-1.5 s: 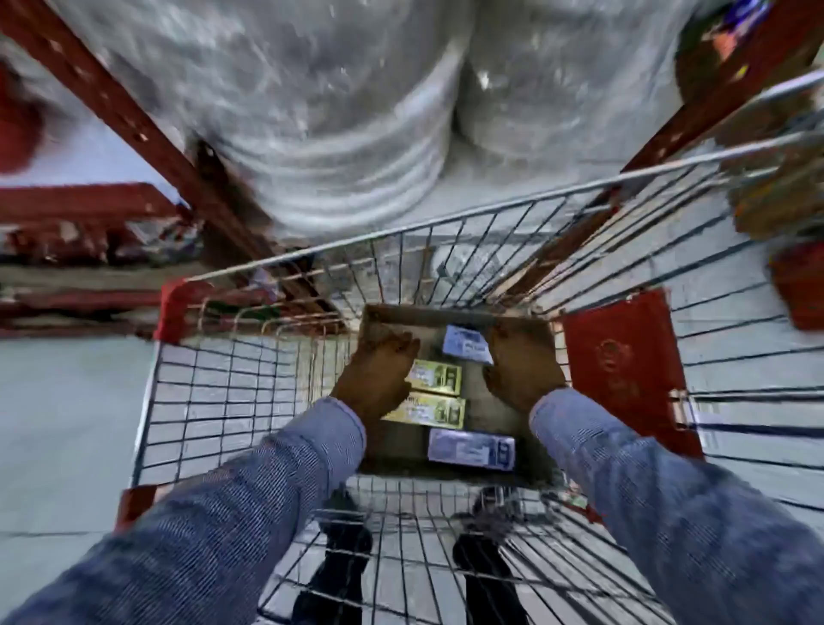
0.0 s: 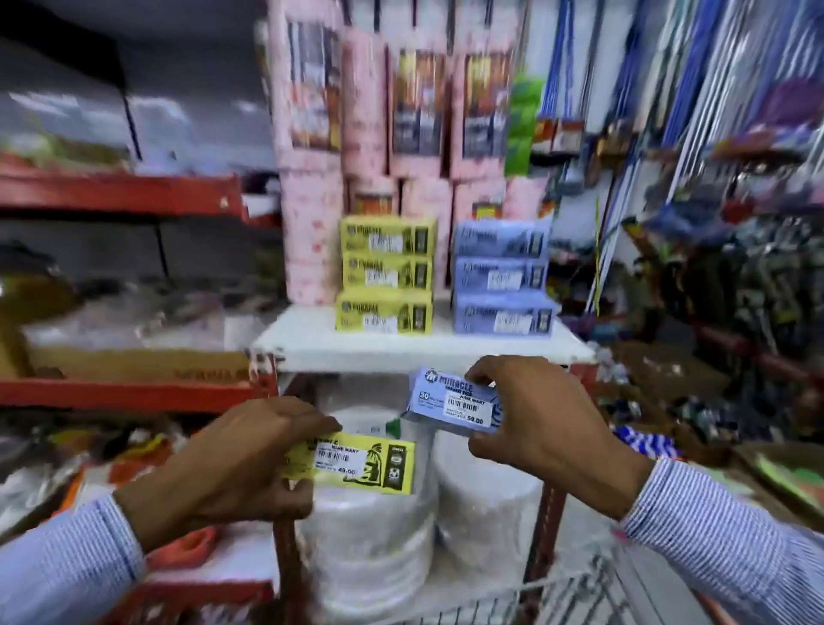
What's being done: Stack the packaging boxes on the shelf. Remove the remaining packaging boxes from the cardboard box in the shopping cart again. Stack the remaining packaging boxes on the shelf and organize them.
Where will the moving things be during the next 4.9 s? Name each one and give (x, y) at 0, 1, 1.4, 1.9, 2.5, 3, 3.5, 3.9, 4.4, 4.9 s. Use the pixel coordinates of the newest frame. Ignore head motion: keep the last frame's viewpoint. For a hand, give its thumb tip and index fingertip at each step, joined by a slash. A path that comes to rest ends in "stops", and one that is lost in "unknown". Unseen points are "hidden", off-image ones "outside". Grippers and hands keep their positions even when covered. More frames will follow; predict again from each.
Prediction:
yellow packaging box: (350, 461) (388, 268) (389, 271) (381, 267) stops
blue packaging box: (456, 401) (493, 277) (493, 276) (502, 279) stops
yellow packaging box: outside outside outside outside outside outside outside outside (328, 393) (377, 240)
blue packaging box: outside outside outside outside outside outside outside outside (468, 423) (503, 236)
left hand: (303, 500)/(338, 435) (366, 293)/(375, 254) (369, 287)/(378, 258) (392, 317)/(397, 257) outside outside outside outside (309, 436)/(313, 372) (356, 274)/(361, 226)
right hand: (472, 446)/(470, 390) (510, 295)/(501, 263) (503, 298)/(497, 264) (486, 315)/(496, 259) outside outside outside outside (484, 463)/(498, 427) (508, 266)/(517, 227)

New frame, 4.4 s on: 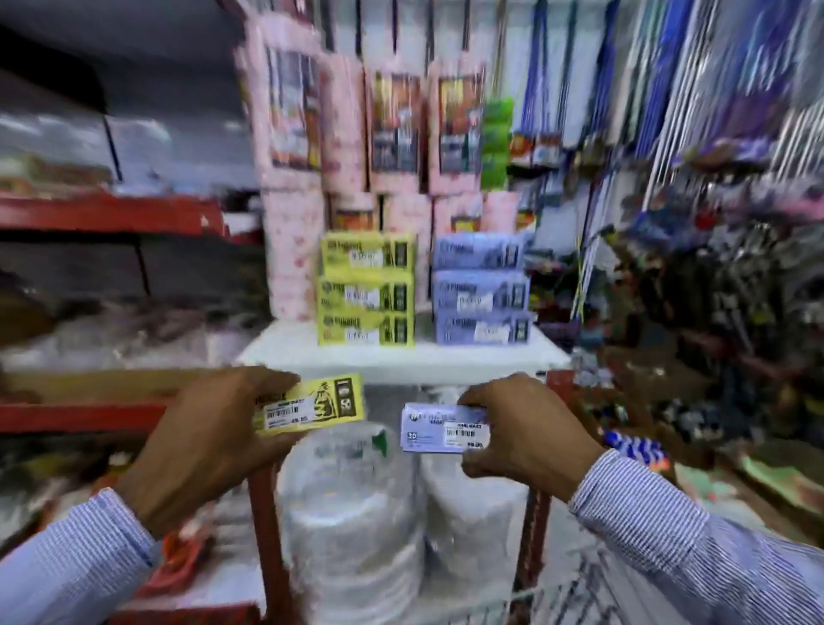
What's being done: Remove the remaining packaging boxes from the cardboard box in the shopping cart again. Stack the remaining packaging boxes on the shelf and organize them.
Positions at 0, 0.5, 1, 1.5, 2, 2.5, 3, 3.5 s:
yellow packaging box: (309, 405) (354, 249) (368, 249) (361, 252) (363, 255) (353, 256) stops
blue packaging box: (447, 429) (476, 243) (476, 244) (482, 249) (482, 249) (477, 254) (480, 253) (484, 248)
left hand: (289, 448)/(293, 384) (334, 286)/(339, 240) (356, 267)/(369, 233) (329, 265)/(345, 232) (342, 284)/(350, 231) (431, 270)/(447, 229) (418, 296)/(452, 236) (435, 273)/(467, 229)
right hand: (463, 468)/(477, 432) (483, 275)/(490, 238) (484, 271)/(488, 249) (379, 269)/(365, 222) (385, 276)/(379, 217) (490, 274)/(491, 218) (496, 285)/(493, 227) (500, 277)/(506, 218)

